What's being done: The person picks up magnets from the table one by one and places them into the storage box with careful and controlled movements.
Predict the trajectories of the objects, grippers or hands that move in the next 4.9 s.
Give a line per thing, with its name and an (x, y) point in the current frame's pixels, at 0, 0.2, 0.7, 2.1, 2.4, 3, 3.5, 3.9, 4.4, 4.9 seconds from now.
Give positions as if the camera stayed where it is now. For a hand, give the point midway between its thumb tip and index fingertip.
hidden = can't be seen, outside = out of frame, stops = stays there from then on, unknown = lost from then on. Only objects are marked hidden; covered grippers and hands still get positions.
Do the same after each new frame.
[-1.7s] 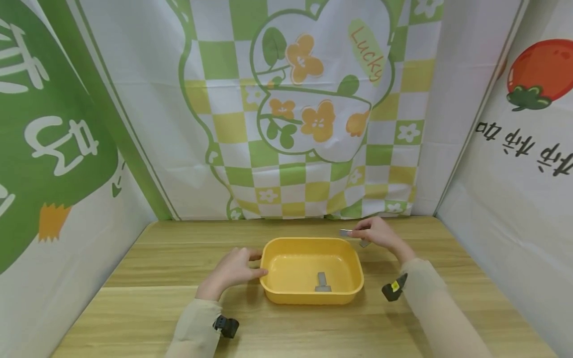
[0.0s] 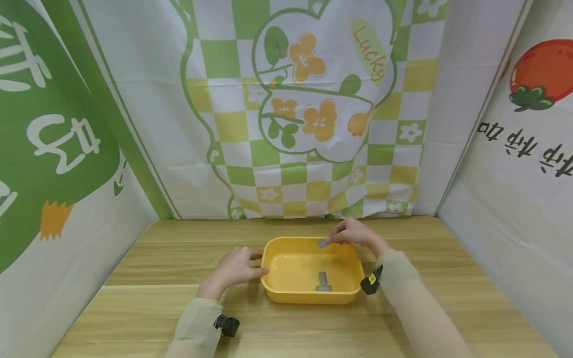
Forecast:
small silver rectangular magnet: (323, 243) (321, 243) (319, 248) (319, 278) stops
right hand: (320, 240) (319, 240) (316, 244) (325, 241) (329, 238) (340, 234) (348, 232) (353, 232) (358, 233) (361, 234)

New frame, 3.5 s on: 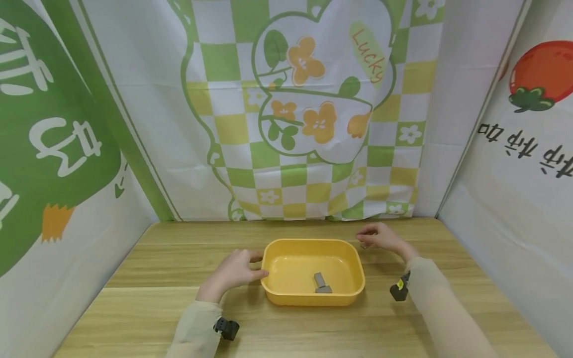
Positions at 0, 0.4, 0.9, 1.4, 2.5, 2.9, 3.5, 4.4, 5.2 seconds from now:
right hand: (349, 234) (353, 234) (358, 235) (361, 236) (357, 242) (357, 243) (358, 246) (360, 248) (363, 248)

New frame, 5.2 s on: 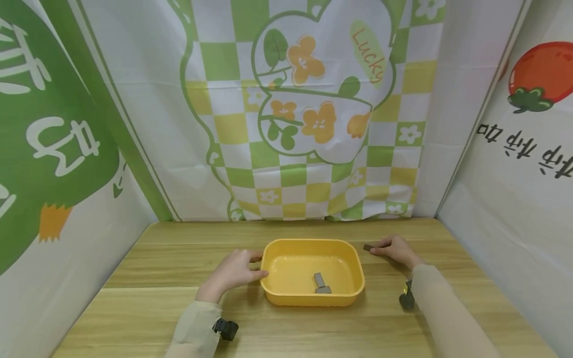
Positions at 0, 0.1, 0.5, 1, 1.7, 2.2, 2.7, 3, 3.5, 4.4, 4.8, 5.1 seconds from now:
small gray rectangular magnet: (368, 248) (368, 248) (368, 247) (368, 248) (369, 247) (367, 243) (366, 243) (364, 241) (360, 241) (348, 242) (344, 241) (341, 241)
right hand: (362, 248) (362, 248) (362, 247) (362, 247) (363, 246) (362, 245) (361, 242) (359, 242) (355, 242) (344, 240) (341, 240) (337, 240)

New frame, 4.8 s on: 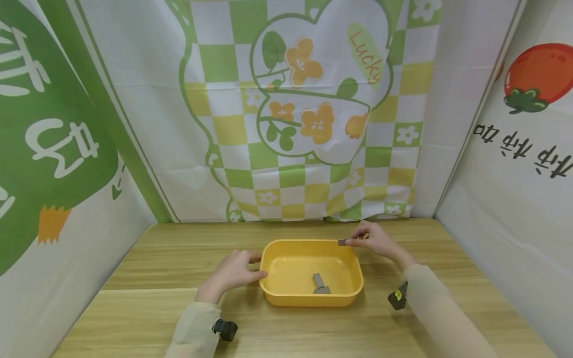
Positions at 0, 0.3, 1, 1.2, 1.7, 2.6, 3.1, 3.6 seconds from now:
small gray rectangular magnet: (343, 242) (339, 242) (329, 240) (327, 240) (323, 242) (312, 252) (318, 263) (322, 280)
right hand: (339, 241) (336, 241) (326, 238) (324, 239) (318, 240) (307, 248) (311, 256) (311, 262)

